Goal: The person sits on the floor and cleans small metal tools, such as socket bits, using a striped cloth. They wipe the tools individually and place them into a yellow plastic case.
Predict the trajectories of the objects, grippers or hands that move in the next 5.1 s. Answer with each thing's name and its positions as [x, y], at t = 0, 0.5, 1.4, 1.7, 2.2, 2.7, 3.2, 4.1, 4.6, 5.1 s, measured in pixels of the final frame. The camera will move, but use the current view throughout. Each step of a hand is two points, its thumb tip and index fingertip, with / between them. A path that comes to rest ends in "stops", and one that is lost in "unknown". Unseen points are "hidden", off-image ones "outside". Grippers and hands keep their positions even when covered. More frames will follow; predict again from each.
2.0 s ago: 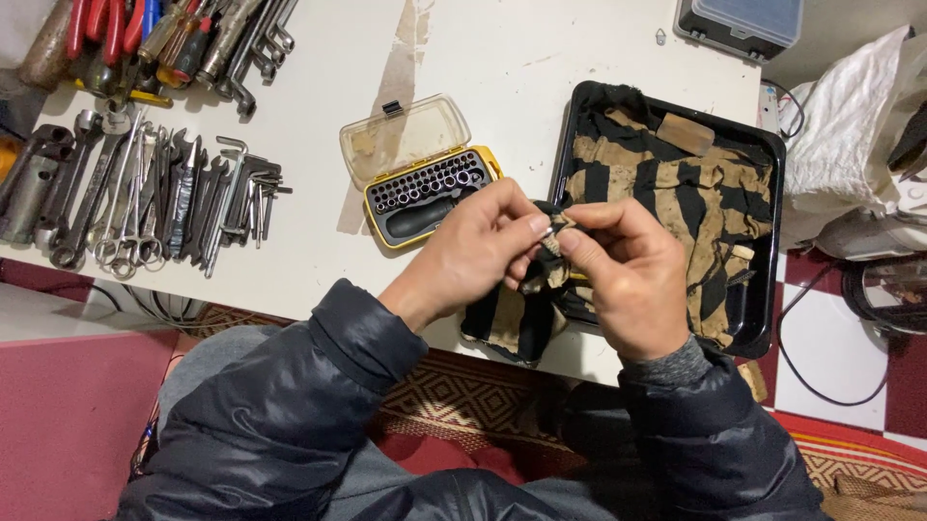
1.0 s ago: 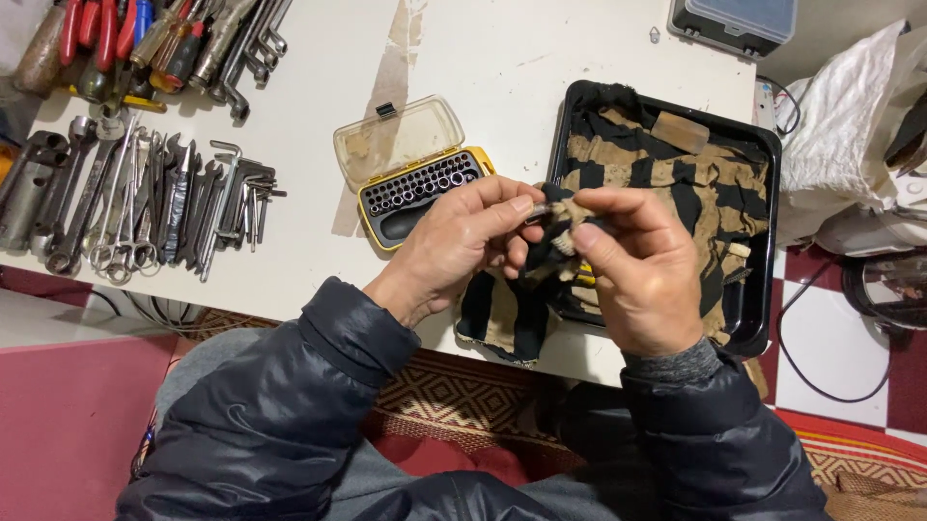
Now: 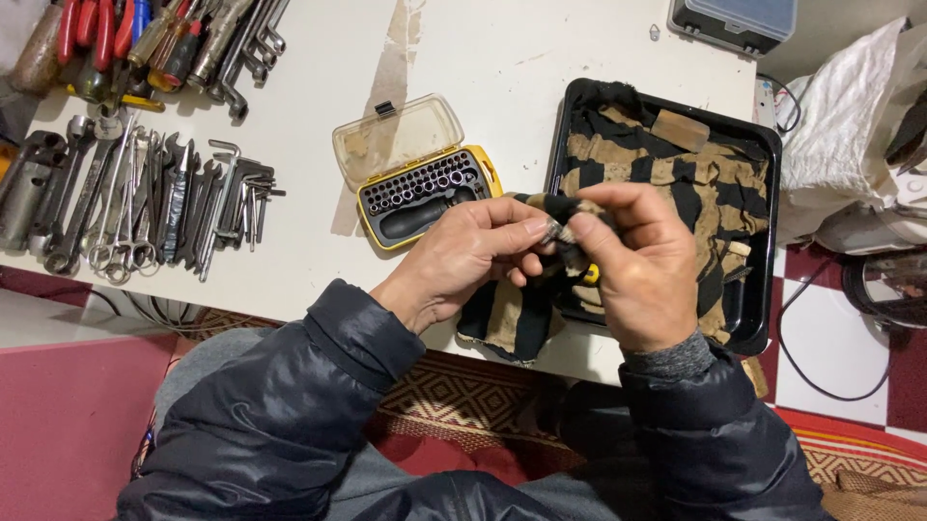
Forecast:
right hand: [576, 218]/[582, 190] [552, 232]/[563, 204] [552, 235]/[559, 220] [578, 215]/[594, 196] [563, 225]/[578, 197] [556, 231]/[555, 200] [551, 248]/[549, 226] [567, 227]/[574, 209] [559, 230]/[561, 209] [560, 241]/[569, 217]

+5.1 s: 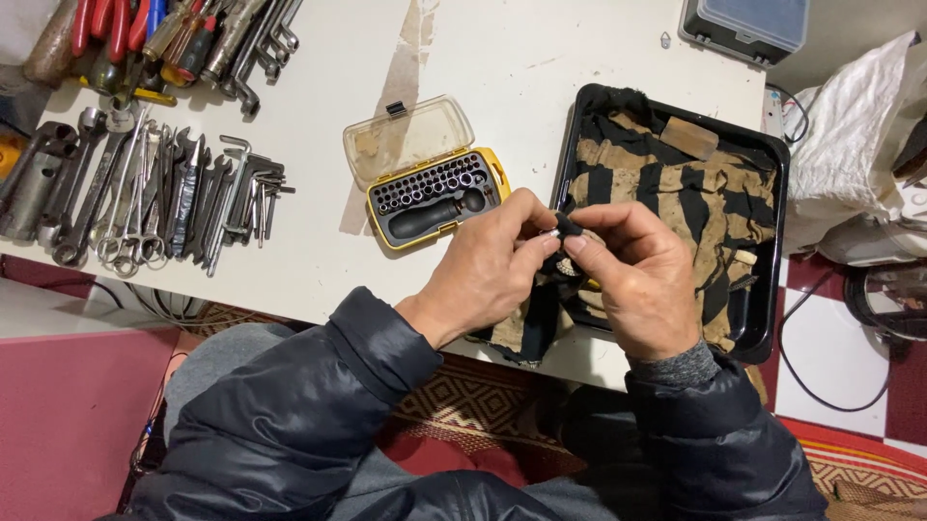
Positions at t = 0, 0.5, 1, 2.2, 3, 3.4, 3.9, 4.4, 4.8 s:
small metal socket bit: [557, 229] [561, 233] hidden hidden hidden hidden hidden [539, 233] [533, 223]
left hand: [555, 241]/[550, 226] [548, 228]/[554, 224] [546, 228]/[551, 217] [550, 237]/[559, 228] [550, 249]/[550, 240] [545, 237]/[540, 253] [548, 250]/[544, 245] [533, 209]/[533, 240] [526, 192]/[532, 226]
right hand: [567, 244]/[576, 220] [580, 239]/[582, 212] [581, 238]/[580, 212] [568, 251]/[578, 220] [564, 261]/[573, 241] [561, 267]/[566, 248] [560, 260]/[568, 241] [560, 248]/[568, 227] [571, 235]/[582, 211]

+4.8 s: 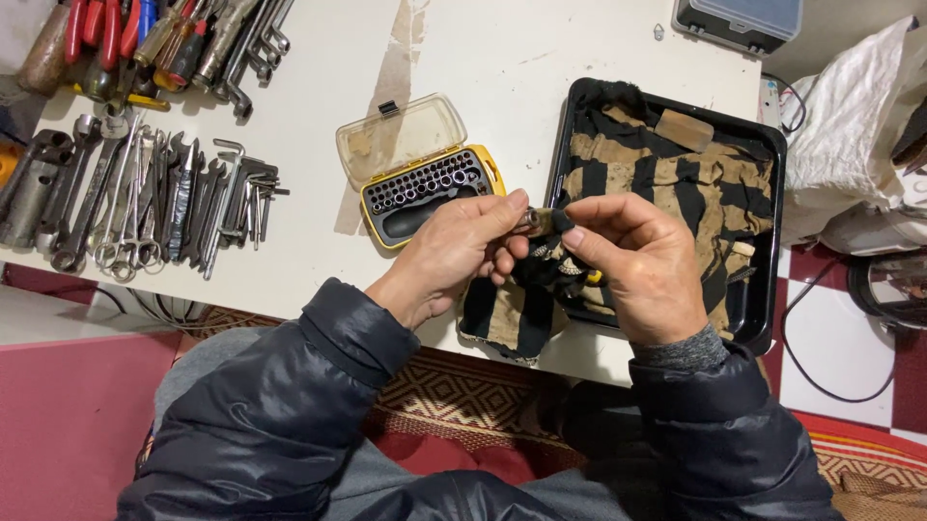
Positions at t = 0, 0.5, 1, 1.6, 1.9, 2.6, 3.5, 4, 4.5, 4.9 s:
small metal socket bit: [527, 221] [542, 227] [544, 222] [536, 239] [535, 242] hidden [521, 211] [531, 220] [540, 228] [544, 235]
left hand: [518, 191]/[527, 225] [536, 210]/[526, 232] [539, 209]/[533, 228] [538, 213]/[535, 234] [536, 210]/[525, 245] [543, 236]/[538, 232] [519, 193]/[526, 208] [532, 200]/[529, 200] [538, 229]/[535, 208] [540, 217]/[534, 235]
right hand: [565, 233]/[576, 209] [556, 238]/[551, 226] [559, 241]/[555, 217] [549, 251]/[554, 240] [550, 243]/[545, 238] [554, 248]/[557, 237] [570, 232]/[576, 218] [556, 241]/[561, 227] [556, 241]/[561, 230] [551, 242]/[555, 234]

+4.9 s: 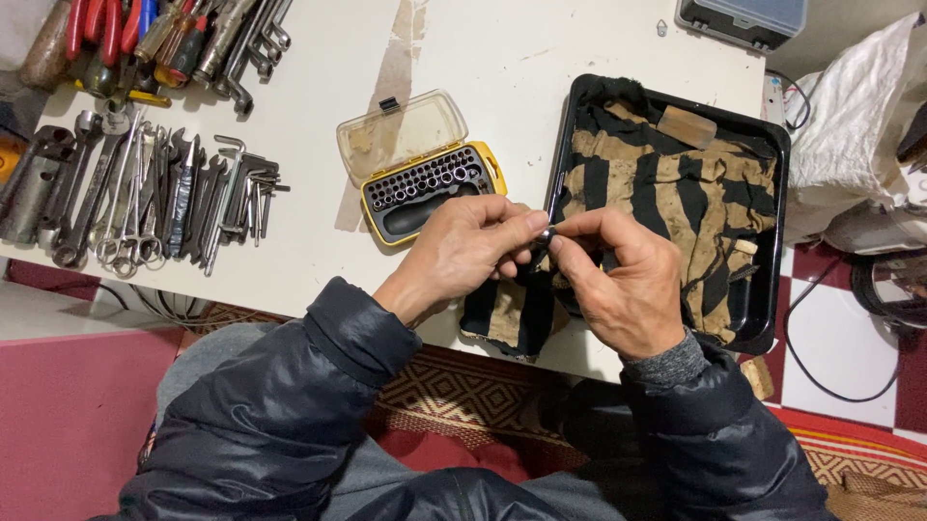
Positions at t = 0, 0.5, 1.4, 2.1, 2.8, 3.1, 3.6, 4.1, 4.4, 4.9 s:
small metal socket bit: [546, 233] [540, 235] [543, 231] [549, 237] [546, 240] [549, 239] [540, 244] [548, 240] [537, 234] [520, 224]
left hand: [542, 215]/[536, 233] [537, 211]/[531, 232] [537, 230]/[541, 215] [537, 226]/[540, 228] [539, 225]/[532, 242] [538, 236]/[539, 232] [541, 221]/[525, 259] [536, 238]/[539, 232] [539, 236]/[533, 243] [518, 206]/[518, 235]

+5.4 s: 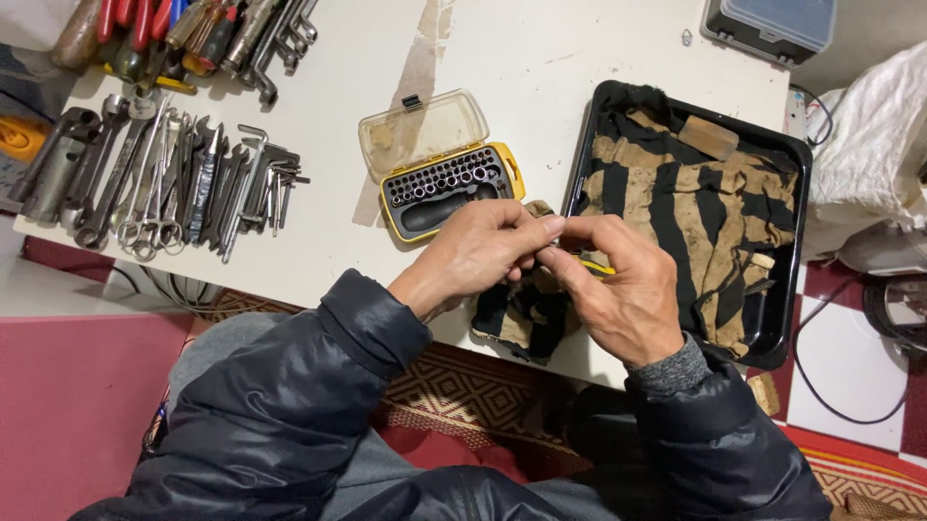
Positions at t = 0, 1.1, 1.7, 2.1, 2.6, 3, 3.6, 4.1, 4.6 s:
small metal socket bit: [553, 240] [546, 224] [535, 201] [506, 182] [519, 182] hidden hidden hidden hidden
left hand: [554, 223]/[540, 249] [535, 209]/[538, 233] [504, 150]/[512, 166] [458, 99]/[479, 119] [446, 104]/[480, 122] [455, 106]/[491, 118] [461, 116]/[489, 122] [488, 127]/[509, 136] [485, 127]/[506, 131]
right hand: [546, 249]/[551, 230] [540, 236]/[545, 215] [538, 207]/[534, 182] [510, 191]/[508, 173] [489, 190]/[491, 172] [499, 188]/[508, 184] [545, 178]/[546, 171] [641, 217]/[642, 208] [575, 200]/[579, 193]

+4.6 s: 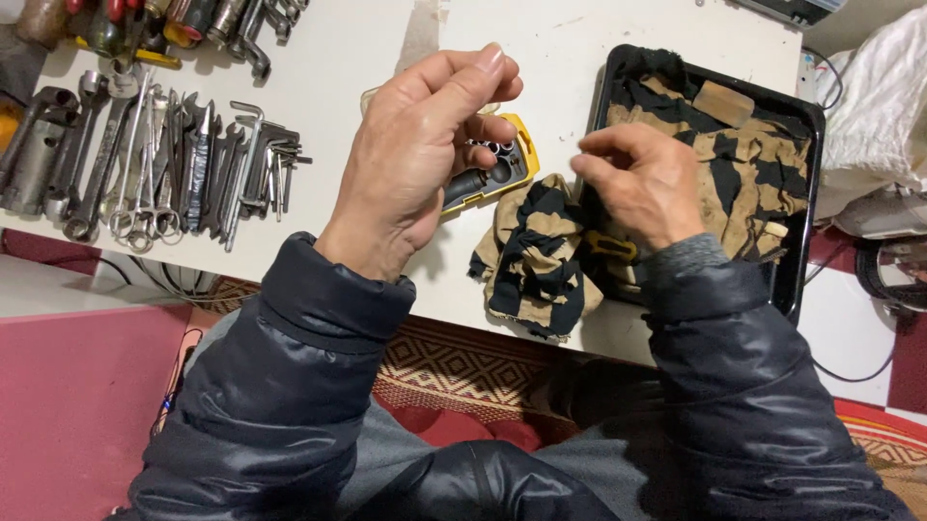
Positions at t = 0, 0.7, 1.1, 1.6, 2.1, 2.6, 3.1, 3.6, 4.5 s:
yellow and black screwdriver handle: [611, 246] [611, 246] [611, 246] [611, 246] [611, 246] [607, 238] [619, 167] [519, 185] [443, 136]
left hand: [488, 66]/[510, 73] [462, 61]/[498, 66] [468, 60]/[502, 68] [501, 69]/[520, 77] [532, 73]/[548, 83] [537, 72]/[554, 81] [542, 122]/[539, 139] [543, 205]/[545, 175] [447, 140]/[430, 135]
right hand: [580, 159]/[584, 151] [512, 146]/[528, 155] [508, 149]/[524, 159] [649, 131]/[647, 119] [689, 193]/[690, 184] [639, 254]/[626, 234] [631, 191]/[634, 166] [527, 193]/[525, 180] [585, 141]/[602, 111]

